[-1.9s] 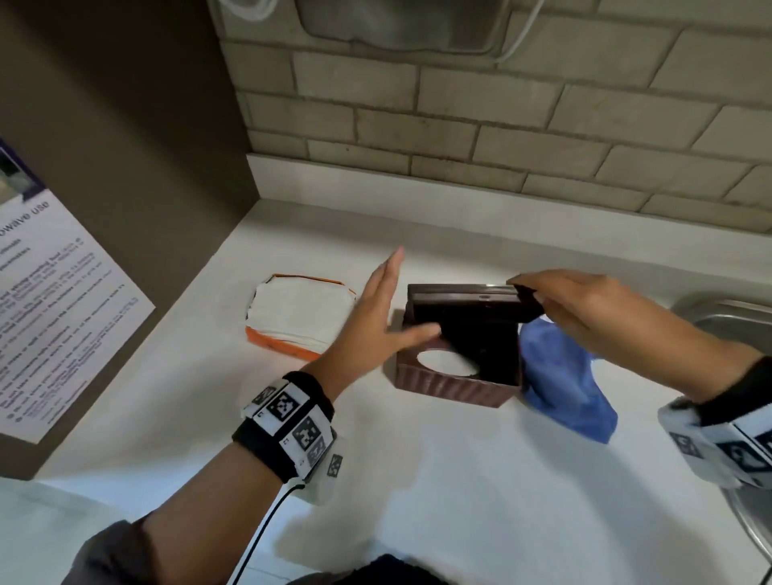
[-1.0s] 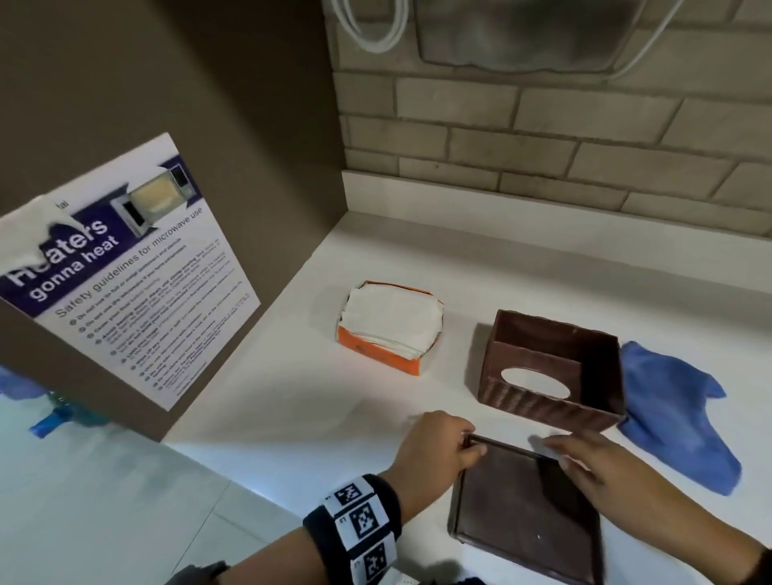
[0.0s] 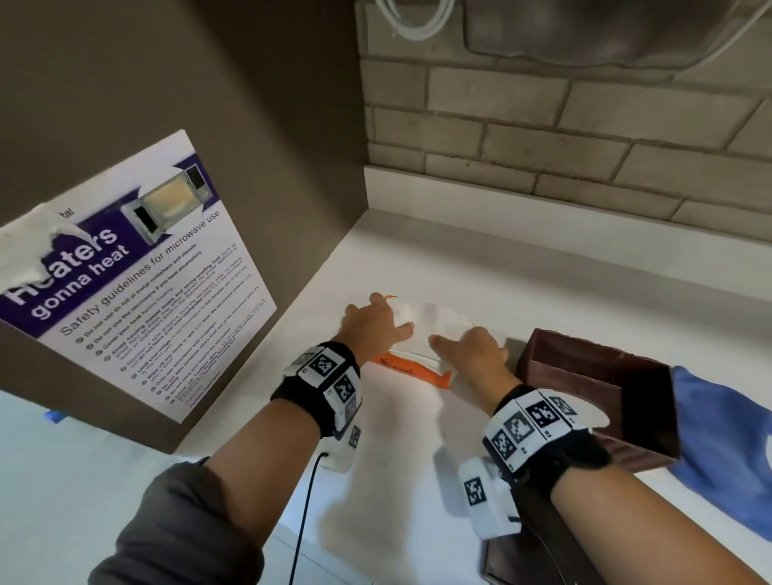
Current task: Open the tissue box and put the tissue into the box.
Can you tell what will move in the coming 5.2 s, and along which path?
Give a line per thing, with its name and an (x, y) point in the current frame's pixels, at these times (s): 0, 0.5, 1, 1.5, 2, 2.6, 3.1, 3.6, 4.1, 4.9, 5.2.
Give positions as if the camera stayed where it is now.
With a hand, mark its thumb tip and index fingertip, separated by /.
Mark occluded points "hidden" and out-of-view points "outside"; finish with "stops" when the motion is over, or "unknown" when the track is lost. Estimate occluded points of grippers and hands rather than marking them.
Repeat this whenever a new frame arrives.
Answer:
stack of white tissues: (422, 332) (415, 339) (415, 335) (413, 308) (454, 278) (634, 374) (626, 381) (605, 388) (601, 382) (599, 391) (611, 394)
left hand: (411, 323)/(371, 309) (412, 331)/(379, 305) (400, 345)/(377, 286) (395, 289)/(381, 273) (422, 251)/(406, 239) (564, 337)/(546, 320) (558, 361)/(575, 343) (549, 373)/(550, 354) (550, 384)/(558, 359) (565, 361)/(573, 350) (405, 327)/(395, 309)
right hand: (427, 336)/(447, 355) (417, 350)/(420, 321) (428, 354)/(432, 313) (430, 306)/(461, 281) (483, 265)/(506, 254) (675, 390)/(710, 355) (647, 375)/(673, 367) (626, 383)/(639, 369) (614, 392)/(629, 362) (612, 407)/(593, 351) (454, 365)/(441, 348)

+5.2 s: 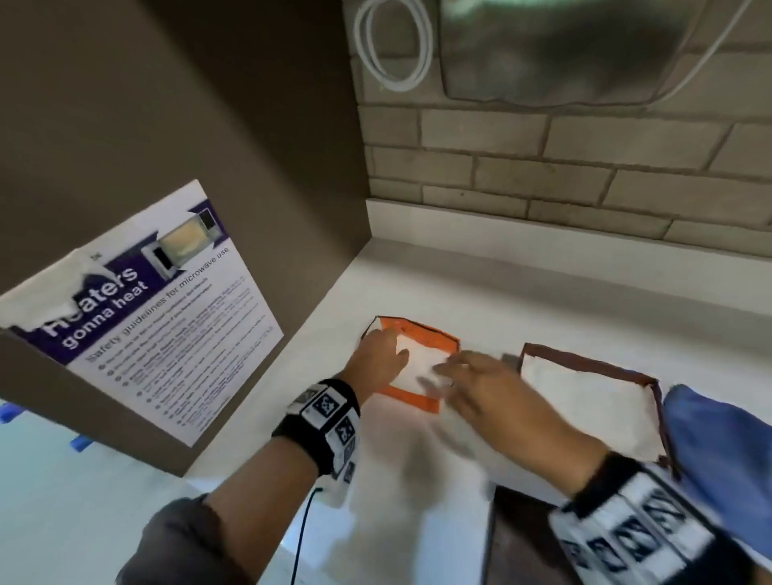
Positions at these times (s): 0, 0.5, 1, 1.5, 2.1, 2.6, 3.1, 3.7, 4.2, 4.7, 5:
stack of white tissues: (416, 364) (409, 352) (406, 357) (404, 317) (614, 373) (615, 401) (596, 398) (612, 401) (600, 400) (608, 409) (610, 410)
orange tissue package: (411, 363) (403, 359) (431, 377) (447, 371) stops
left hand: (404, 351)/(395, 334) (419, 370)/(373, 334) (405, 372)/(412, 336) (377, 301)/(385, 284) (541, 336)/(546, 329) (555, 350)/(557, 362) (539, 368)/(538, 337) (529, 394)/(554, 366) (543, 398)/(568, 368) (549, 401)/(564, 369) (544, 399)/(561, 367)
right hand: (445, 386)/(434, 370) (422, 394)/(420, 363) (425, 388)/(445, 340) (431, 331)/(444, 308) (666, 360)/(687, 326) (673, 381)/(664, 377) (639, 384)/(641, 381) (649, 400)/(650, 352) (630, 431)/(608, 377) (669, 447)/(633, 401) (655, 438)/(650, 437)

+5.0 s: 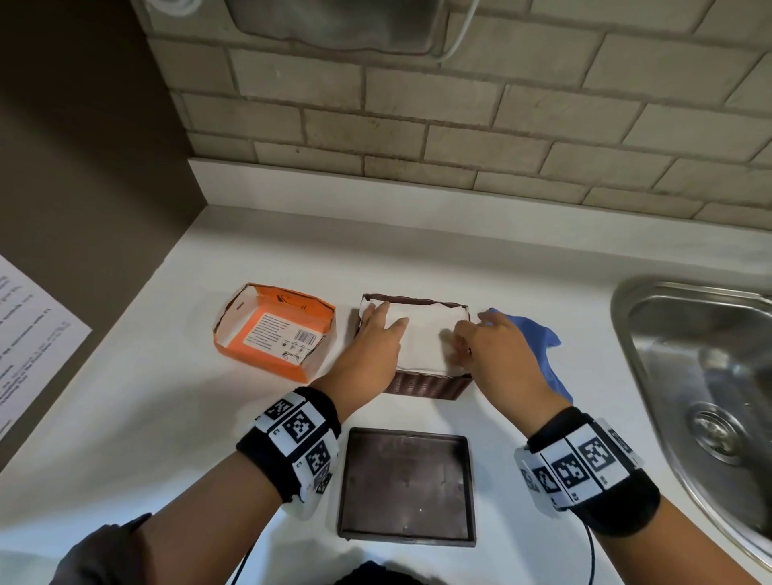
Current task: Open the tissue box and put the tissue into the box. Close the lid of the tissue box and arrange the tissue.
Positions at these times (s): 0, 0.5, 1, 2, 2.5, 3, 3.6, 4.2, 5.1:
flat brown box lid: (407, 486) (407, 486) (407, 486) (399, 339) (413, 320) (422, 329) (421, 333) (416, 338) (412, 355)
left hand: (386, 341)/(399, 311) (386, 343)/(399, 313) (343, 404)/(370, 406) (319, 312)/(335, 316) (356, 307)/(363, 305) (370, 309)/(366, 290) (374, 318)/(362, 296) (381, 310)/(383, 319) (383, 325)/(344, 285)
right hand: (467, 354)/(464, 354) (461, 395)/(458, 378) (508, 505)/(466, 470) (463, 329)/(459, 313) (462, 305)/(458, 308) (475, 325)/(470, 328) (473, 327)/(471, 322) (456, 311)/(450, 316) (470, 313)/(438, 329)

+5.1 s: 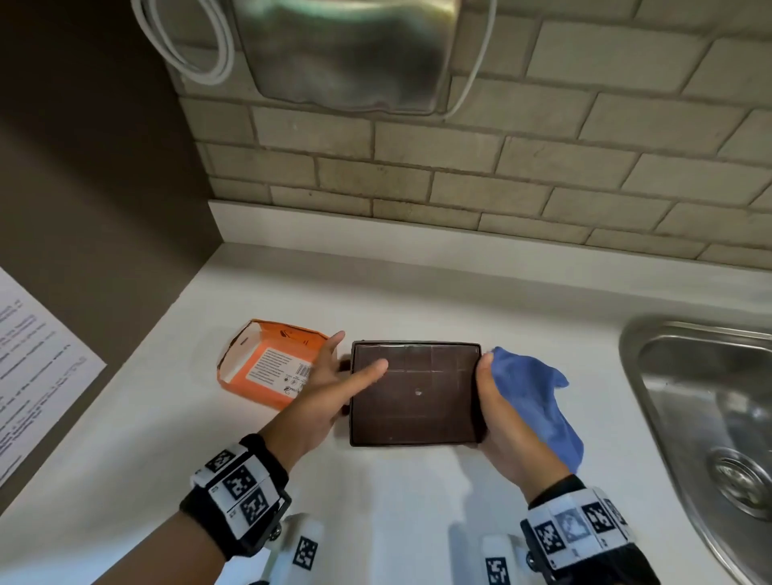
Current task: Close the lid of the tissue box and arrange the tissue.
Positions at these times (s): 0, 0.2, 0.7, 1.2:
brown woven tissue box: (416, 393) (421, 375) (436, 391) (421, 387)
flat brown box lid: (417, 393) (422, 413) (429, 445) hidden
stack of white tissues: hidden hidden (436, 348) (421, 365)
left hand: (388, 366)/(351, 324) (394, 409)/(361, 315) (398, 462)/(376, 339) (364, 348)/(389, 357)
right hand: (474, 355)/(443, 369) (510, 344)/(451, 370) (490, 361)/(475, 343) (468, 371)/(454, 338)

